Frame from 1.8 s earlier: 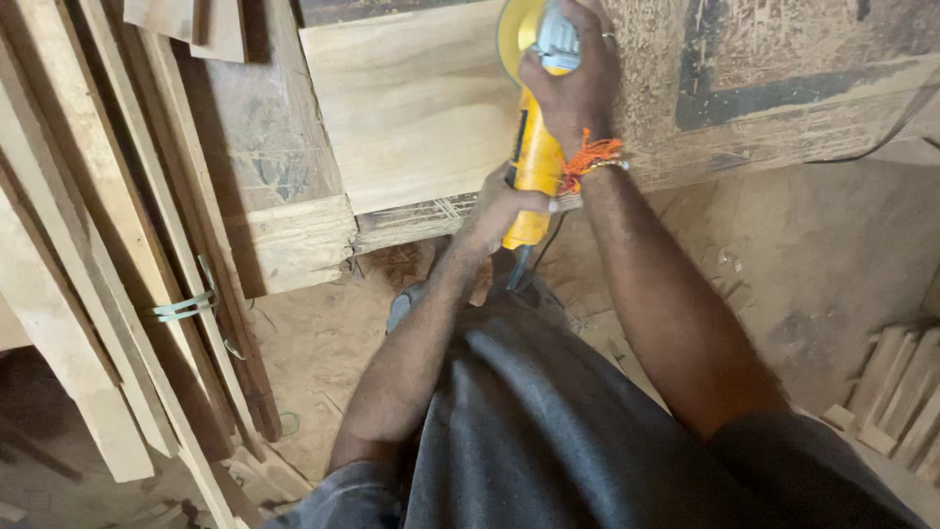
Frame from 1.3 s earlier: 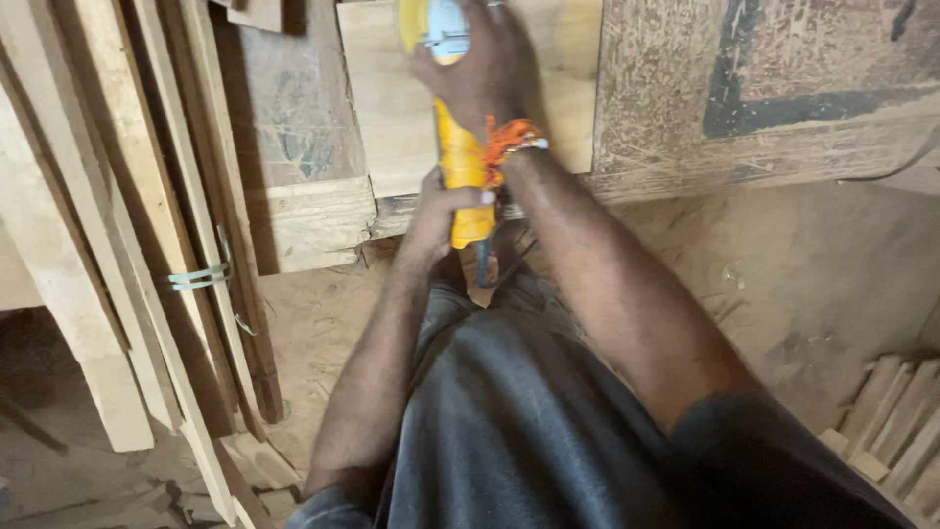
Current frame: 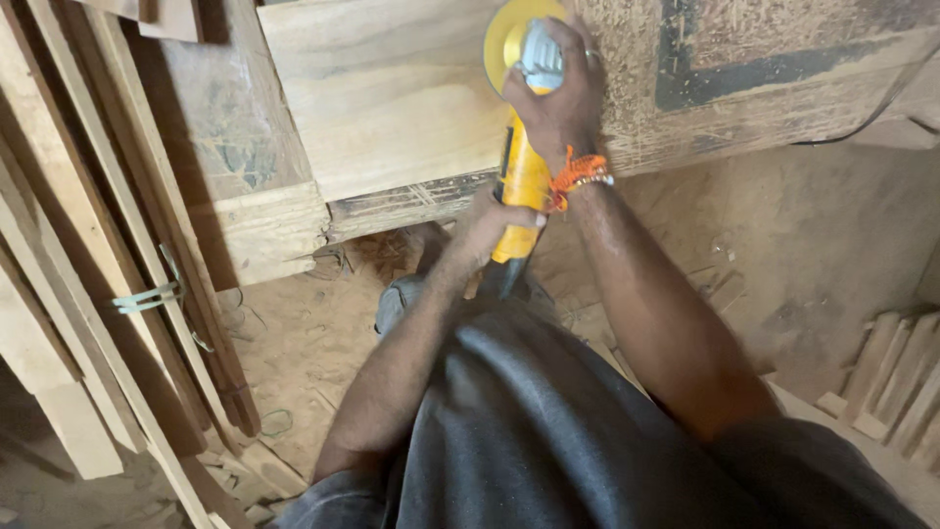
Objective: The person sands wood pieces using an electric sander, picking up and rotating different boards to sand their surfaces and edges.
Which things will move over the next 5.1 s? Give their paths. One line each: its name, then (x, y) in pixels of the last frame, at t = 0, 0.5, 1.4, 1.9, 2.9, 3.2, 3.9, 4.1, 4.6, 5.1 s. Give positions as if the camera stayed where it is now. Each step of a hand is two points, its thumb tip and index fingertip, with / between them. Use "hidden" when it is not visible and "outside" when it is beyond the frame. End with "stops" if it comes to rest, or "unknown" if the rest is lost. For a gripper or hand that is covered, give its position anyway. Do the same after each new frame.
yellow electric disc sander: (532, 129) (377, 194) (518, 197) (392, 224) (516, 123) (377, 131) (564, 112) (496, 135) (352, 282) (352, 312)
pale wooden board with grey grain: (408, 88) (408, 88) (408, 88) (408, 88) (408, 88) (408, 88) (408, 88) (408, 88) (414, 76) (442, 26)
left hand: (537, 221)/(533, 198) (426, 268)/(427, 242) (534, 280)/(534, 251) (440, 292)/(438, 267) (528, 207)/(523, 169) (422, 211)/(421, 181) (583, 209)/(576, 172) (548, 245)/(539, 210) (480, 318)/(446, 281) (488, 326)/(448, 290)
right hand: (513, 76)/(545, 24) (334, 164)/(337, 102) (498, 163)/(522, 119) (348, 208)/(349, 150) (496, 58)/(528, 23) (320, 80)/(336, 16) (569, 62)/outside (608, 15)/outside (493, 73)/outside (572, 22)/outside

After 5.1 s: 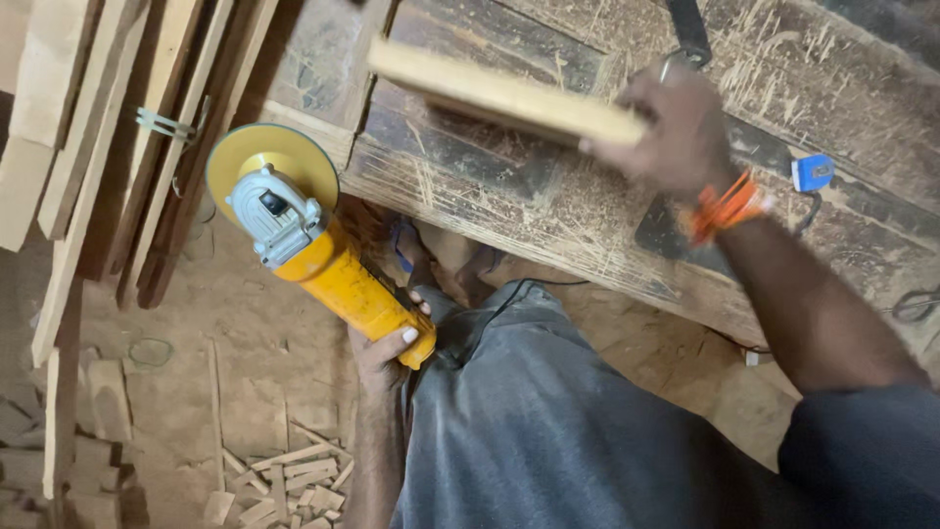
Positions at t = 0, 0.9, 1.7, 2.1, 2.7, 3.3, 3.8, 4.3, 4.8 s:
yellow electric disc sander: (310, 256) (312, 241) (500, 172) (439, 127) (397, 114) (488, 157) (550, 197) (445, 182) (385, 172)
pale wooden board with grey grain: (507, 100) (471, 116) (464, 134) stops
left hand: (410, 333)/(396, 289) (389, 328)/(385, 284) (491, 259)/(504, 241) (431, 209)/(444, 184) (402, 195)/(416, 173) (476, 237)/(484, 211) (524, 273)/(534, 246) (440, 258)/(451, 233) (394, 252)/(405, 228)
right hand: (597, 150)/(628, 119) (489, 209)/(549, 162) (489, 132)/(533, 91) (427, 78)/(470, 46) (381, 58)/(422, 15) (485, 100)/(529, 75) (560, 147)/(600, 131) (437, 134)/(475, 104) (365, 126)/(400, 87)

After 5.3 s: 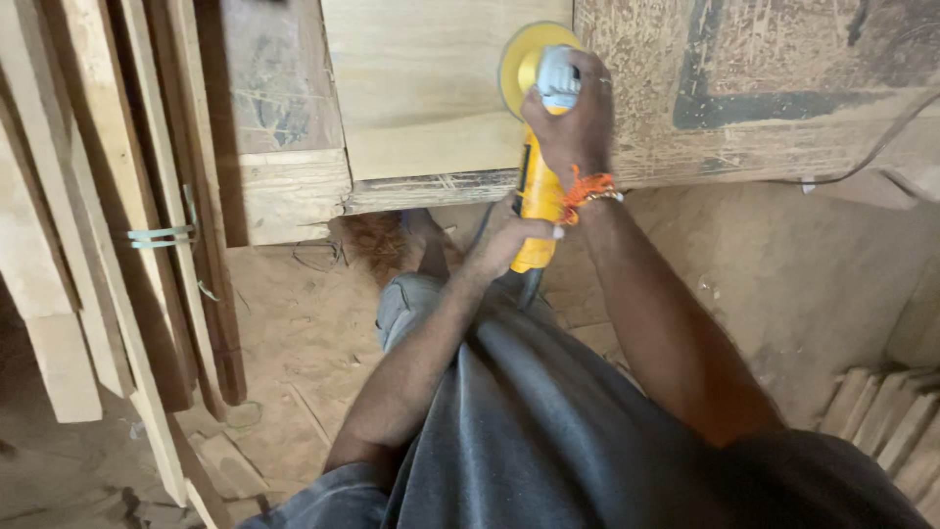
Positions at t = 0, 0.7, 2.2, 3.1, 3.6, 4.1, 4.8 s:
yellow electric disc sander: (546, 147) (382, 201) (362, 199) (415, 127) (557, 85) (683, 71) (869, 16)
pale wooden board with grey grain: (452, 81) (452, 81) (452, 81) (452, 81) (452, 81) (452, 81) (414, 65)
left hand: (557, 230)/(555, 195) (440, 269)/(435, 243) (420, 265)/(416, 237) (457, 211)/(456, 188) (566, 176)/(561, 147) (635, 188)/(615, 140) (441, 73)/outside
right hand: (532, 93)/(564, 55) (338, 181)/(346, 118) (319, 173)/(326, 107) (380, 78)/(410, 13) (540, 23)/outside (633, 106)/(647, 95) (808, 65)/(809, 37)

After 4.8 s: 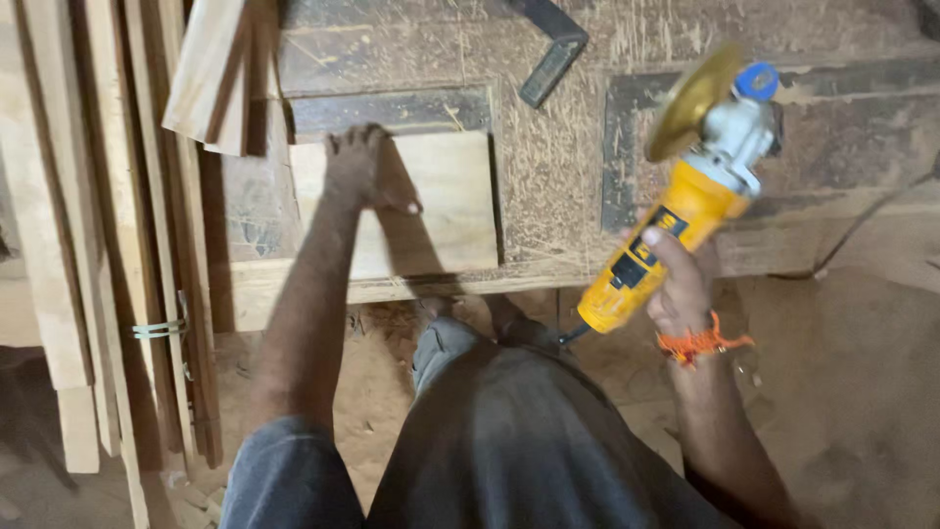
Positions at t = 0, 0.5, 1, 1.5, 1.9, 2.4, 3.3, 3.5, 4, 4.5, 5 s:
yellow electric disc sander: (699, 198) (703, 203) (733, 211) (672, 213) (463, 250) (342, 277) (350, 282) (346, 276) (477, 215) (598, 184) (642, 176)
pale wooden board with grey grain: (397, 204) (419, 244) (422, 253) (384, 133) (371, 179) (412, 149) (413, 156) (407, 157) (381, 176) (362, 164) (404, 200)
left hand: (408, 215)/(385, 128) (421, 236)/(403, 177) (398, 283)/(364, 256) (326, 189)/(303, 162) (333, 222)/(319, 198) (333, 215)/(327, 197) (343, 219)/(332, 200) (341, 220)/(329, 201) (342, 226)/(319, 204) (330, 224)/(317, 197) (385, 284)/(359, 287)
right hand: (651, 235)/(663, 207) (653, 237)/(661, 214) (675, 245)/(693, 216) (614, 253)/(650, 216) (440, 313)/(471, 230) (353, 349)/(370, 262) (353, 356)/(373, 274) (350, 350)/(377, 266) (454, 278)/(492, 210) (563, 231)/(587, 177) (605, 221)/(628, 175)

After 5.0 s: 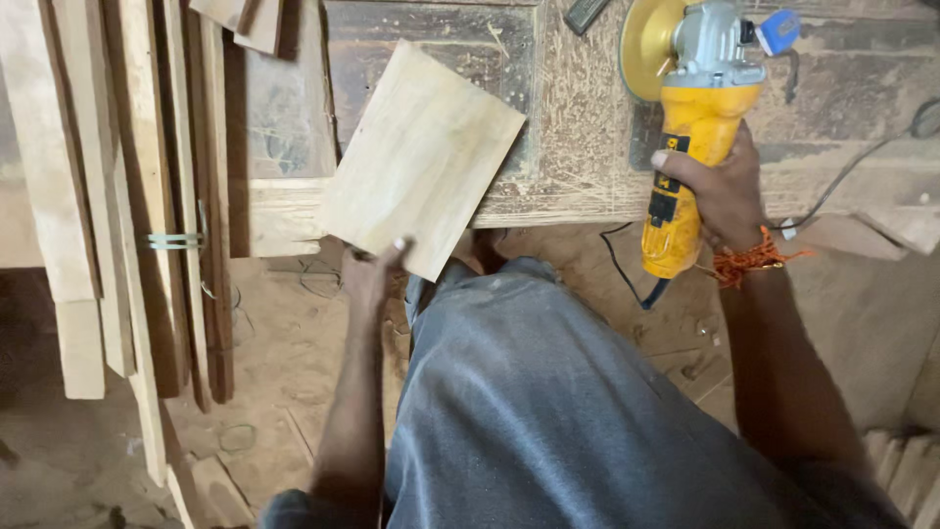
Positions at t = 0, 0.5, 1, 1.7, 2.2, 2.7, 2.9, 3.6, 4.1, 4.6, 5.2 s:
yellow electric disc sander: (701, 115) (672, 97) (606, 118) (447, 175) (528, 89) (450, 167) (509, 107) outside (936, 82) outside outside
pale wooden board with grey grain: (421, 159) (423, 162) (356, 206) (287, 171) (232, 224) (267, 174) (261, 191) (272, 105) outside outside outside
left hand: (402, 241)/(366, 248) (416, 259)/(410, 218) (399, 178)/(373, 153) (391, 171)/(384, 163) (399, 170)/(375, 145) (392, 169)/(379, 151) (401, 169)/(378, 149) (376, 145)/(355, 126) (440, 80)/(431, 58) (603, 54)/(598, 43) outside
right hand: (660, 159)/(683, 117) (640, 147)/(653, 103) (582, 188)/(608, 110) (467, 247)/(474, 159) (522, 163)/(547, 83) (464, 242)/(475, 159) (506, 185)/(523, 104) (694, 58)/(715, 23) (859, 130)/(870, 100) (928, 201)/(936, 173) (897, 217)/(892, 194)

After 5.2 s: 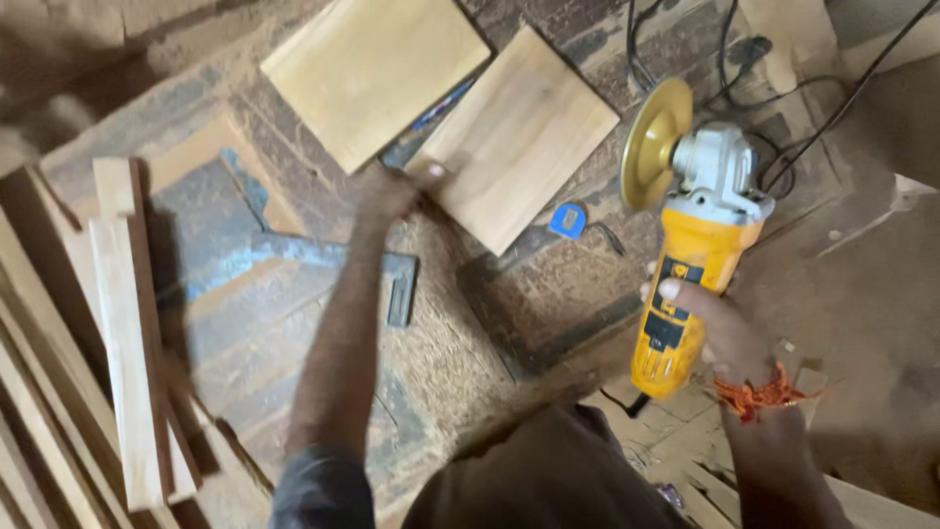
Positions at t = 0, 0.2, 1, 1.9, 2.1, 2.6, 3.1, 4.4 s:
yellow electric disc sander: (703, 235) (696, 242) (654, 232) (640, 246) (639, 240) (643, 245) (614, 308) (467, 430)
pale wooden board with grey grain: (513, 141) (493, 138) (493, 138) (493, 138) (493, 138) (493, 138) (493, 138) hidden
yellowish wooden board: (376, 68) (376, 68) (411, 52) (424, 60) (366, 140) (394, 407) (404, 422) (401, 454)
left hand: (437, 170)/(412, 175) (375, 102)/(303, 27) (370, 89)/(356, 129) (348, 83)/(364, 82) (290, 203)/(295, 191) (326, 457)/(334, 449) (528, 421)/(485, 378) (529, 478)/(498, 441)
right hand: (669, 288)/(662, 261) (664, 297)/(662, 260) (622, 280)/(620, 249) (609, 296)/(614, 259) (616, 290)/(620, 250) (633, 294)/(623, 267) (619, 358)/(607, 322) (469, 475)/(480, 428)

